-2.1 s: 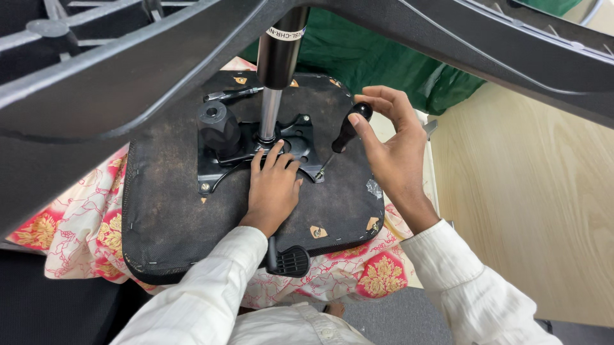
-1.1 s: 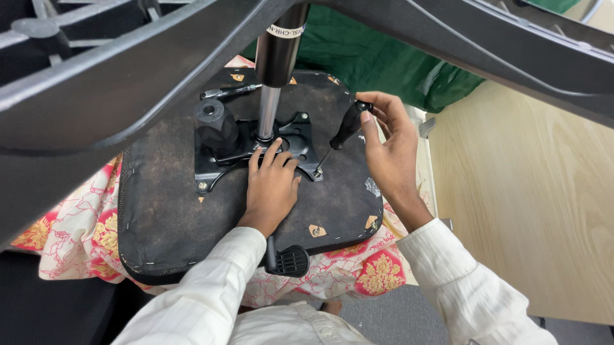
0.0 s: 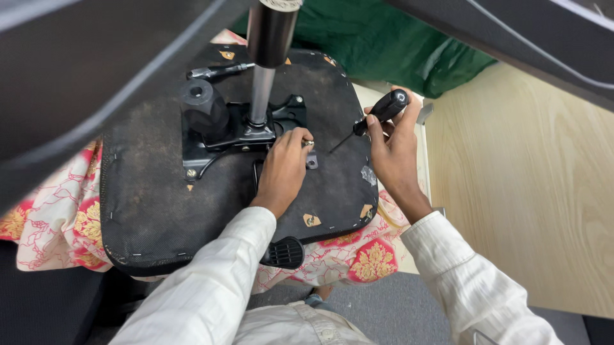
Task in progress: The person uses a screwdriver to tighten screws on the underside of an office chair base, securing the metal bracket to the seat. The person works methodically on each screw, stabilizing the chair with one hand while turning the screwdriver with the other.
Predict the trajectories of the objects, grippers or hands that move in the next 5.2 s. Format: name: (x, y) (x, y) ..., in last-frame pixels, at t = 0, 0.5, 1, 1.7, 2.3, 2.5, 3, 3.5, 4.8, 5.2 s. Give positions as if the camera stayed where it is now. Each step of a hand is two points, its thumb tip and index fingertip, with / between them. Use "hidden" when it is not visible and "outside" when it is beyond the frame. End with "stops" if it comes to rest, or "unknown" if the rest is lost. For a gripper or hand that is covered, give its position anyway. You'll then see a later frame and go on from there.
black-handled screwdriver: (372, 118) (349, 158) (335, 158) (333, 149) (327, 152) stops
small metal screw: (308, 143) (311, 149) (314, 156) (337, 162) (354, 167) (359, 168) (376, 170) (389, 171) (389, 178) hidden
left hand: (310, 146)/(308, 139) (317, 142)/(308, 145) (314, 157)/(312, 153) (317, 163)/(313, 159) (320, 166)/(313, 154) (312, 157)/(305, 152) (303, 157)/(296, 150) (297, 162)/(291, 155) (293, 161)/(290, 155) (288, 157)/(288, 151)
right hand: (372, 117)/(395, 90) (348, 177)/(361, 164) (332, 171)/(339, 165) (326, 175)/(331, 159) (340, 157)/(338, 157) (362, 167)/(358, 163) (391, 161)/(391, 153) (379, 175)/(383, 170) (382, 173)/(382, 171) (316, 187)/(339, 170)

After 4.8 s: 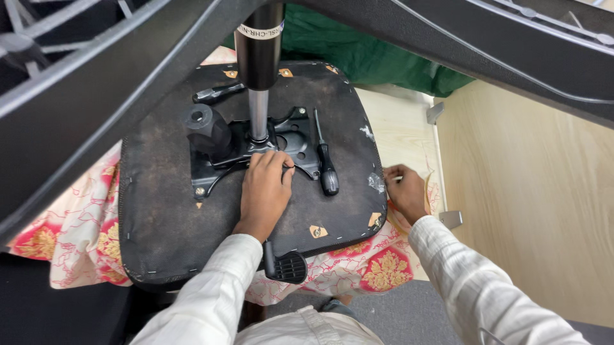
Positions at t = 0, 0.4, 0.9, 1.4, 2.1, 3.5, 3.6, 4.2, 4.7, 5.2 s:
black-handled screwdriver: (324, 158) (324, 158) (355, 136) (365, 118) (353, 116) (366, 96) (358, 90) (331, 81) (332, 77) (333, 73)
left hand: (293, 171)/(289, 166) (288, 167)/(287, 161) (294, 177)/(290, 157) (307, 174)/(303, 144) (300, 165)/(295, 138) (306, 166)/(298, 155) stops
right hand: (389, 174)/(389, 172) (319, 195)/(342, 176) (363, 137)/(373, 139) (361, 108)/(369, 105) (339, 114)/(357, 103) (369, 87)/(393, 73) (360, 82)/(383, 66) (336, 81)/(353, 52) (330, 70)/(345, 44) (335, 67)/(351, 42)

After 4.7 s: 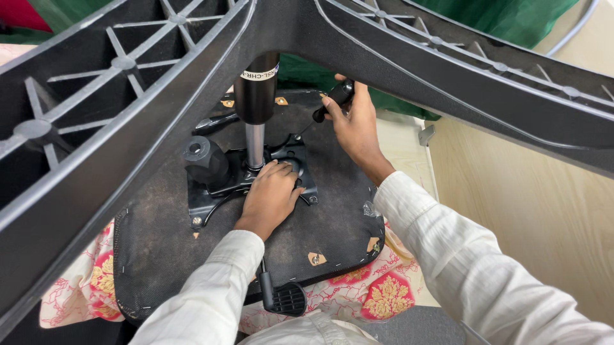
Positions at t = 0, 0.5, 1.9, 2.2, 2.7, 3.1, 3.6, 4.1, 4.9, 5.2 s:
black-handled screwdriver: (327, 107) (328, 103) (340, 102) (334, 103) (330, 103) (321, 107) (321, 105) (318, 101) (309, 100) (306, 101)
left hand: (302, 189)/(295, 175) (302, 189)/(294, 175) (302, 189)/(294, 177) (302, 189)/(295, 178) (302, 190)/(293, 179) (299, 184)/(294, 182) (305, 172)/(299, 151) (312, 152)/(288, 127) (296, 141)/(290, 135) (294, 140)/(290, 137)
right hand: (324, 99)/(338, 76) (329, 96)/(344, 74) (345, 94)/(363, 71) (337, 99)/(351, 76) (333, 99)/(347, 77) (323, 101)/(336, 76) (321, 98)/(335, 70) (314, 88)/(324, 70) (299, 86)/(312, 60) (292, 89)/(304, 60)

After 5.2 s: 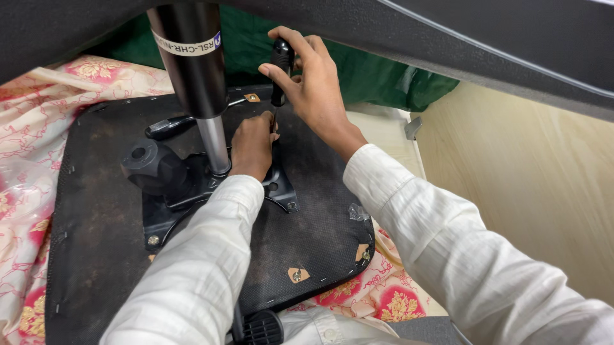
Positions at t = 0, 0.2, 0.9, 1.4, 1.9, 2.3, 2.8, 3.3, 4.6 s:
black-handled screwdriver: (279, 84) (276, 86) (264, 84) (270, 84) (264, 81) (277, 82) (262, 86) (275, 85) (264, 80)
right hand: (261, 70)/(272, 33) (258, 71)/(277, 32) (251, 72)/(253, 33) (251, 64)/(259, 33) (253, 62)/(255, 29) (260, 60)/(276, 27) (248, 66)/(248, 31) (259, 55)/(272, 31) (253, 68)/(247, 43)

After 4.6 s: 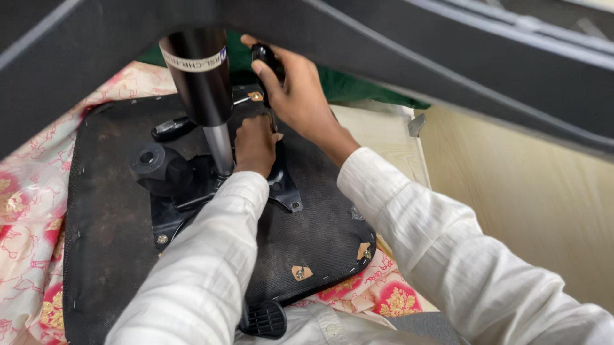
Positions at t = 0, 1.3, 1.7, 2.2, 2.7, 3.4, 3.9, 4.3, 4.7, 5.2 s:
black-handled screwdriver: (268, 80) (295, 88) (294, 94) (293, 96) (289, 93) (292, 89) (288, 87) (280, 90) (282, 87) (284, 87)
left hand: (282, 137)/(270, 134) (294, 148)/(283, 124) (291, 142)/(281, 122) (287, 137)/(282, 124) (286, 134)/(282, 125) (282, 130)/(279, 127) stops
right hand: (257, 70)/(251, 45) (295, 74)/(311, 72) (287, 73)/(302, 84) (281, 73)/(304, 78) (278, 72)/(303, 98) (277, 66)/(303, 75) (286, 69)/(302, 81) (279, 77)/(291, 95) (283, 74)/(291, 80) (278, 72)/(287, 72)

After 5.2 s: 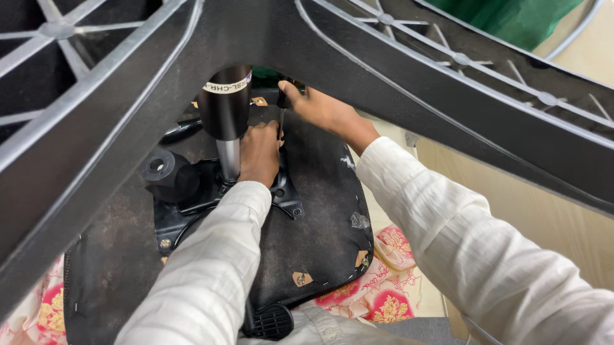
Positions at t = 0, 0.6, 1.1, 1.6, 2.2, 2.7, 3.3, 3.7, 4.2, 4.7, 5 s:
black-handled screwdriver: (284, 100) (280, 99) (294, 99) (274, 99) (280, 98) (271, 97) (282, 97) (273, 97) (286, 101) (265, 101) (266, 107)
right hand: (280, 86)/(287, 84) (280, 72)/(265, 54) (320, 65)/(327, 54) (302, 48)/(276, 66) (298, 55)/(309, 44) (272, 72)/(278, 64) (291, 70)/(295, 68) (275, 75)/(276, 74) (303, 68)/(305, 70) (257, 89)/(250, 75) (256, 83)/(242, 70)

